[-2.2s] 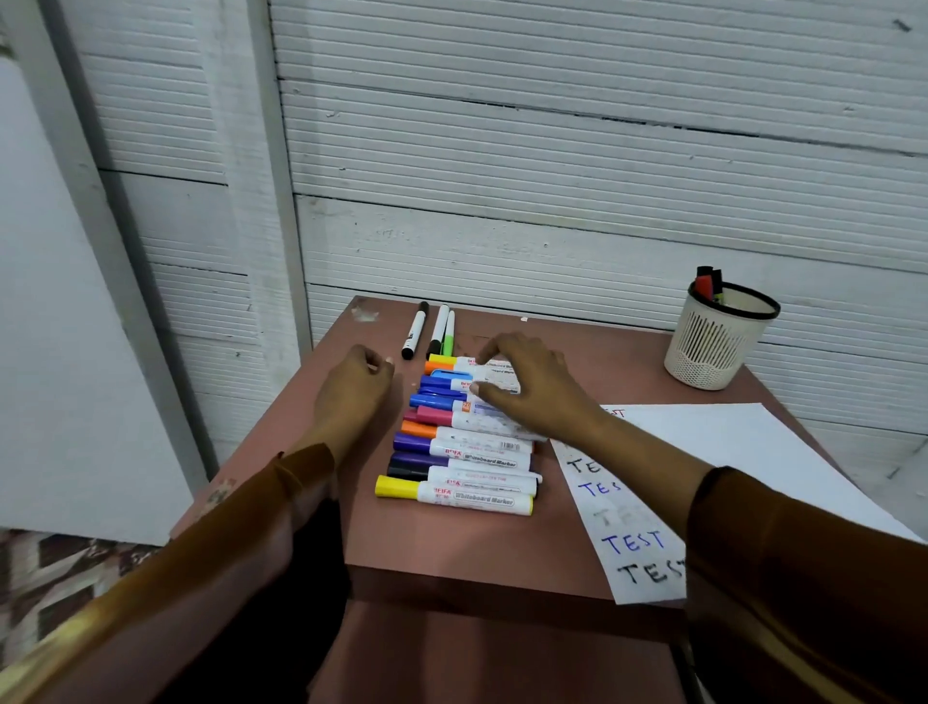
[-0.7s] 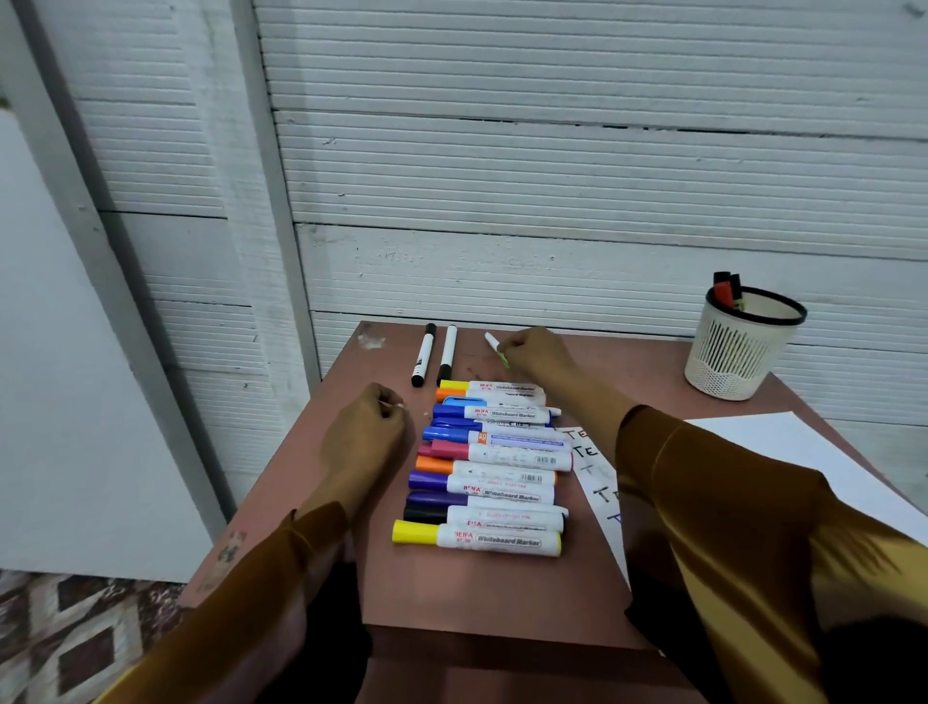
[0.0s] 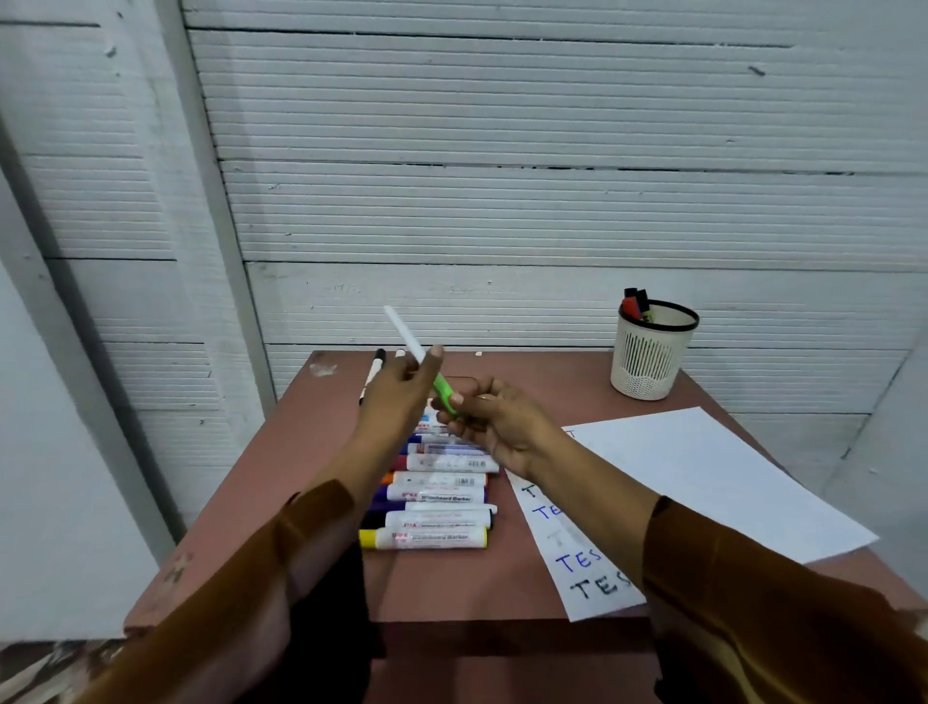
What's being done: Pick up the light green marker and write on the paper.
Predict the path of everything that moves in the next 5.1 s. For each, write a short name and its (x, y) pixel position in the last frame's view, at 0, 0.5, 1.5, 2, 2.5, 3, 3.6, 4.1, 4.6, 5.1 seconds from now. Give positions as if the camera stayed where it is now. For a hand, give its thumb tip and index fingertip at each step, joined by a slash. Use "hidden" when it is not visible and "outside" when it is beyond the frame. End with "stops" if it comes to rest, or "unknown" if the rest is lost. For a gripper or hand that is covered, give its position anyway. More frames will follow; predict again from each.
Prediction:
light green marker: (419, 356) (514, 325) (641, 387) (628, 400) (632, 401) (639, 400) (640, 392) (610, 377) (491, 402) (443, 385)
light green marker cap: (445, 395) hidden hidden hidden hidden hidden (544, 408) (535, 403) (444, 384) (422, 368)
left hand: (437, 346)/(440, 371) (509, 347)/(509, 355) (572, 466)/(562, 443) (575, 469)/(560, 458) (574, 470)/(564, 448) (573, 469)/(565, 447) (547, 414)/(568, 398) (533, 405)/(534, 396) (451, 368)/(461, 377) (391, 335)/(427, 352)
right hand: (450, 401)/(467, 393) (521, 345)/(504, 356) (604, 396)/(613, 395) (595, 407)/(607, 411) (607, 408)/(617, 410) (609, 408)/(617, 412) (626, 387)/(659, 376) (592, 370)/(642, 344) (519, 408)/(522, 399) (458, 393)/(469, 399)

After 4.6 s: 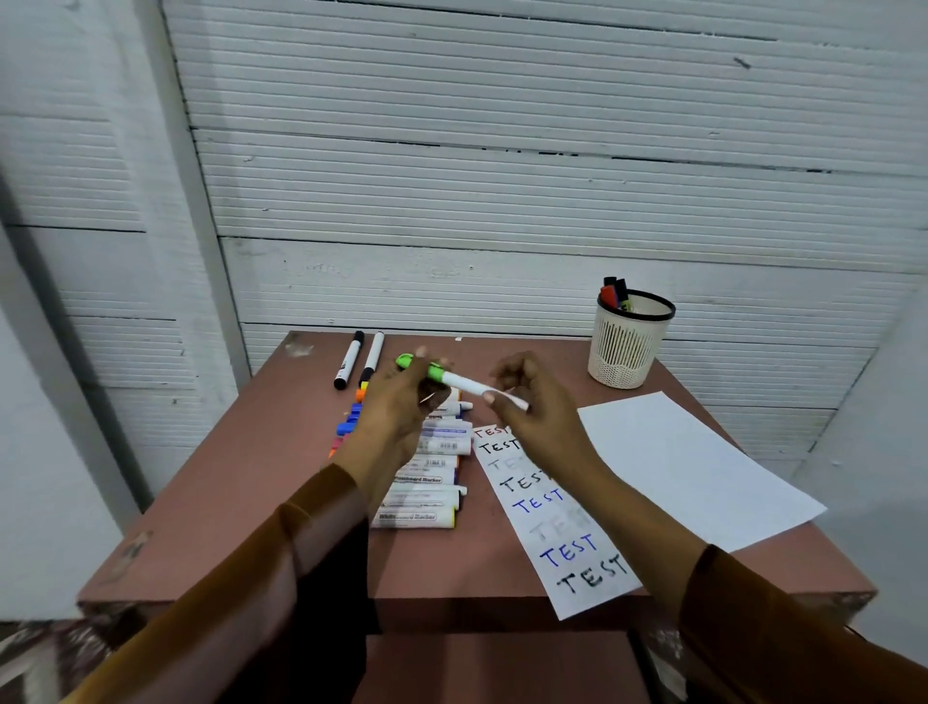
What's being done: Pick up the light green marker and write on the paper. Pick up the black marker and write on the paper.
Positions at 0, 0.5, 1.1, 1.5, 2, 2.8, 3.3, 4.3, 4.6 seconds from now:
light green marker: (463, 383) (415, 365) (389, 456) stops
light green marker cap: (416, 364) (394, 348) (355, 453) stops
black marker with white barrel: (373, 357) (373, 357) (373, 357) (373, 357) (373, 357) (372, 351) (407, 352) (521, 320) (586, 323)
left hand: (425, 349)/(435, 359) (365, 314)/(400, 332) (282, 363)/(306, 382) (299, 385)/(306, 401) (304, 384)/(302, 393) (306, 389)/(304, 397) (305, 389)/(303, 397) (509, 342)/(513, 331) (560, 344)/(564, 357)
right hand: (491, 390)/(494, 382) (430, 374)/(441, 380) (409, 449)/(411, 434) (410, 452)/(412, 432) (409, 388)/(411, 386) (343, 359)/(363, 383) (397, 344)/(400, 348) (519, 341)/(499, 334) (579, 329)/(552, 326)

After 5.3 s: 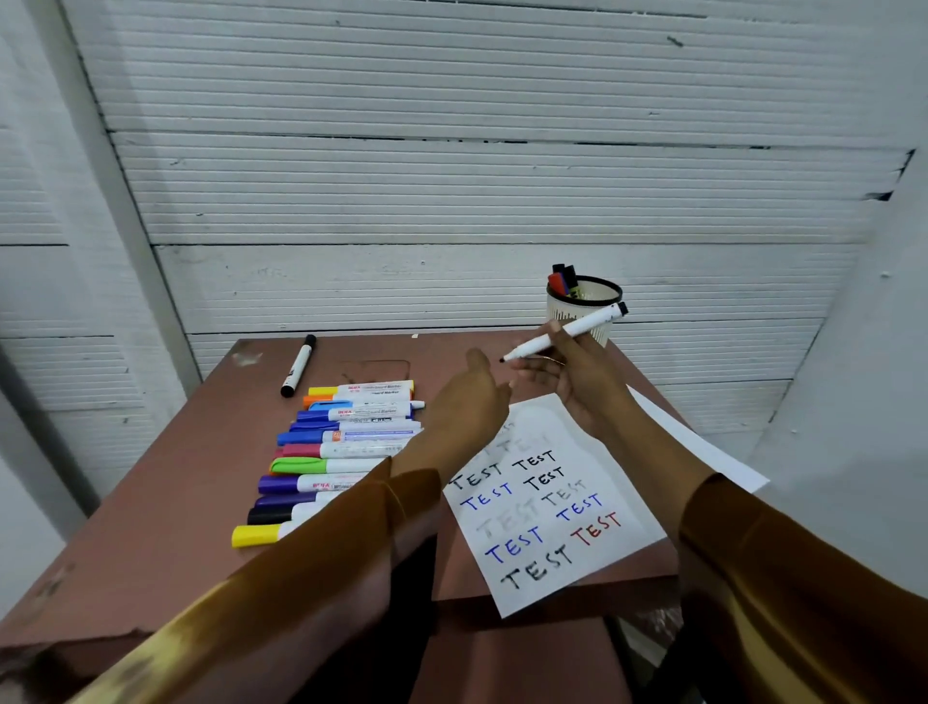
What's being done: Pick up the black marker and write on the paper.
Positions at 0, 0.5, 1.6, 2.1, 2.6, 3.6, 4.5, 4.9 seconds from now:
black marker with white barrel: (566, 332) (557, 366) (550, 370) (554, 368) (582, 359) (568, 368) stops
left hand: (509, 376)/(487, 363) (515, 444)/(495, 429) (513, 443)/(494, 423) stops
right hand: (546, 323)/(537, 336) (520, 384)/(532, 383) (521, 387)/(533, 388) (521, 386)/(535, 393) (539, 366)/(547, 369) (534, 393)/(545, 391) (537, 388)/(551, 388) (533, 392)/(543, 394)

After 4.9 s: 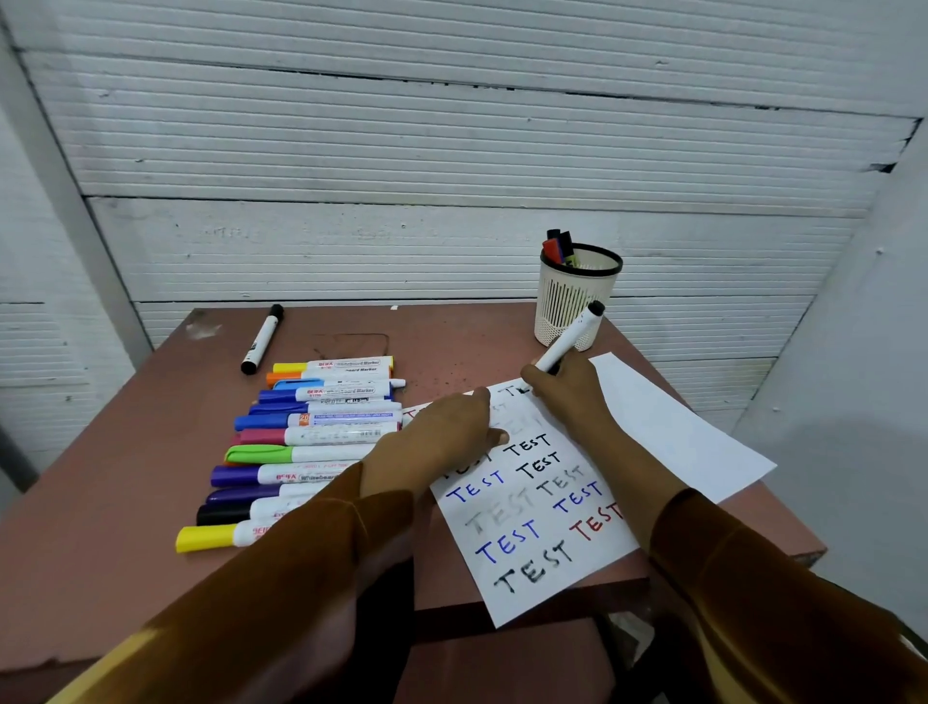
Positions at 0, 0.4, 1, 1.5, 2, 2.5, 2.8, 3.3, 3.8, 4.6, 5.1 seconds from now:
black marker with white barrel: (566, 341) (578, 340) (579, 342) (577, 338) (580, 342) (582, 341) (586, 336) (597, 341) (563, 334) (452, 340) (429, 341)
black marker cap: hidden hidden hidden hidden hidden hidden hidden hidden (484, 363) (387, 323) (381, 278)
left hand: (507, 428)/(483, 401) (508, 429)/(484, 402) (506, 429)/(484, 400) (507, 429)/(483, 403) (507, 429)/(483, 402) (506, 429)/(484, 401) (506, 428)/(482, 402) (485, 413)/(486, 387) (480, 374)/(477, 350) (376, 296)/(387, 300) (371, 246)/(380, 257)
right hand: (526, 370)/(536, 373) (533, 363)/(542, 365) (537, 365)/(543, 361) (535, 365)/(542, 366) (541, 364)/(547, 364) (542, 364)/(550, 364) (546, 362)/(553, 361) (574, 338)/(572, 335) (548, 336)/(556, 322) (469, 342)/(492, 335) (415, 306)/(413, 324)

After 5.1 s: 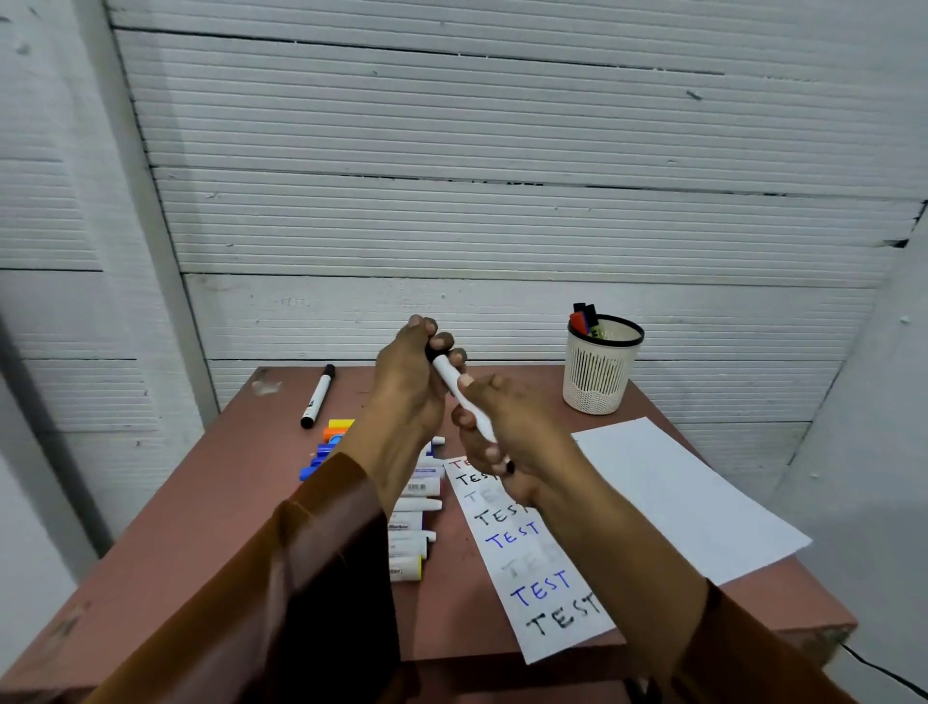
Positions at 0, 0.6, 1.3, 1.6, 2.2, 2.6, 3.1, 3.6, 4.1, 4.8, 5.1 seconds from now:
black marker with white barrel: (470, 405) (604, 273) (591, 326) stops
black marker cap: (434, 353) (601, 236) hidden hidden hidden hidden hidden hidden hidden hidden hidden
black marker with white barrel: (318, 396) (318, 396) (318, 396) (318, 396) (313, 392) (338, 354) (491, 353) (603, 368) (605, 410) (595, 412) (595, 412)
left hand: (424, 324)/(433, 335) (428, 353)/(447, 364) (300, 374)/(305, 379) (277, 432)/(284, 422) (283, 439)/(282, 423) (311, 394)/(276, 347) (465, 372)/(461, 351) (521, 411)/(505, 383) (549, 476)/(532, 451) (548, 481)/(530, 460) (549, 481)/(530, 460)
right hand: (462, 377)/(460, 393) (602, 277)/(603, 272) (452, 318)/(442, 306) (326, 374)/(327, 369) (301, 402)/(306, 403) (360, 350)/(359, 352) (453, 371)/(448, 362) (586, 360)/(586, 363) (569, 421)/(574, 425) (561, 436)/(567, 436) (563, 436)/(570, 438)

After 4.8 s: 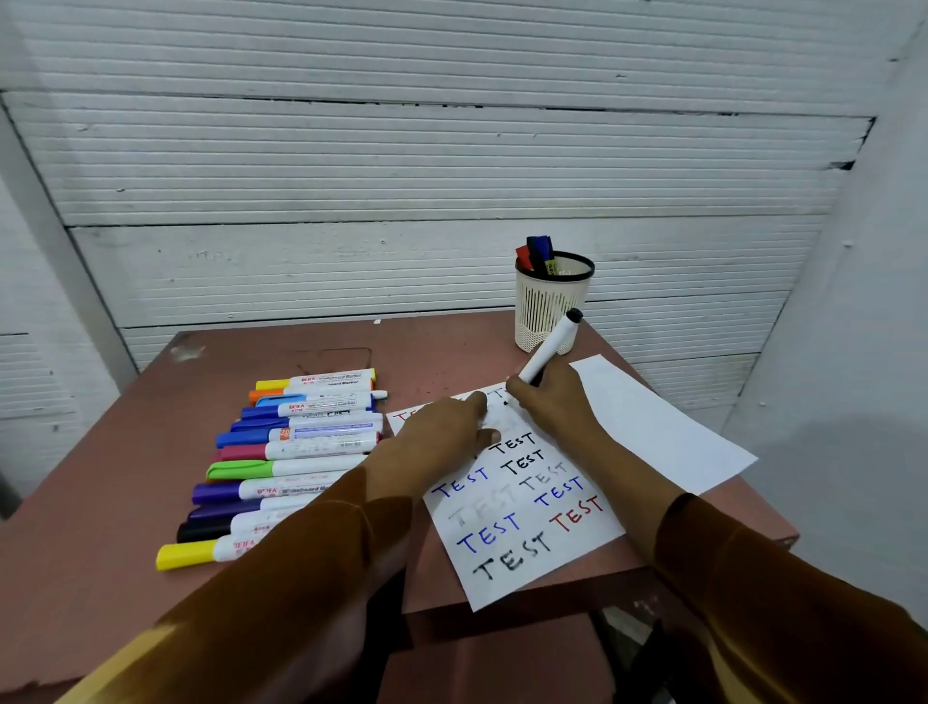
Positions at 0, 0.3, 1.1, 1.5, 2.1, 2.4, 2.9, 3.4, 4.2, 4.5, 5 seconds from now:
black marker with white barrel: (545, 353) (545, 352) (555, 350) (567, 345) (549, 352) (544, 353) (552, 351) (553, 347) (564, 345) stops
right hand: (510, 380)/(517, 380) (513, 379)/(520, 380) (522, 370)/(534, 371) (524, 372)/(527, 367) (516, 382)/(525, 380) (512, 384)/(519, 382) (515, 381)/(522, 377) (515, 379)/(525, 380) (527, 376)/(535, 372) stops

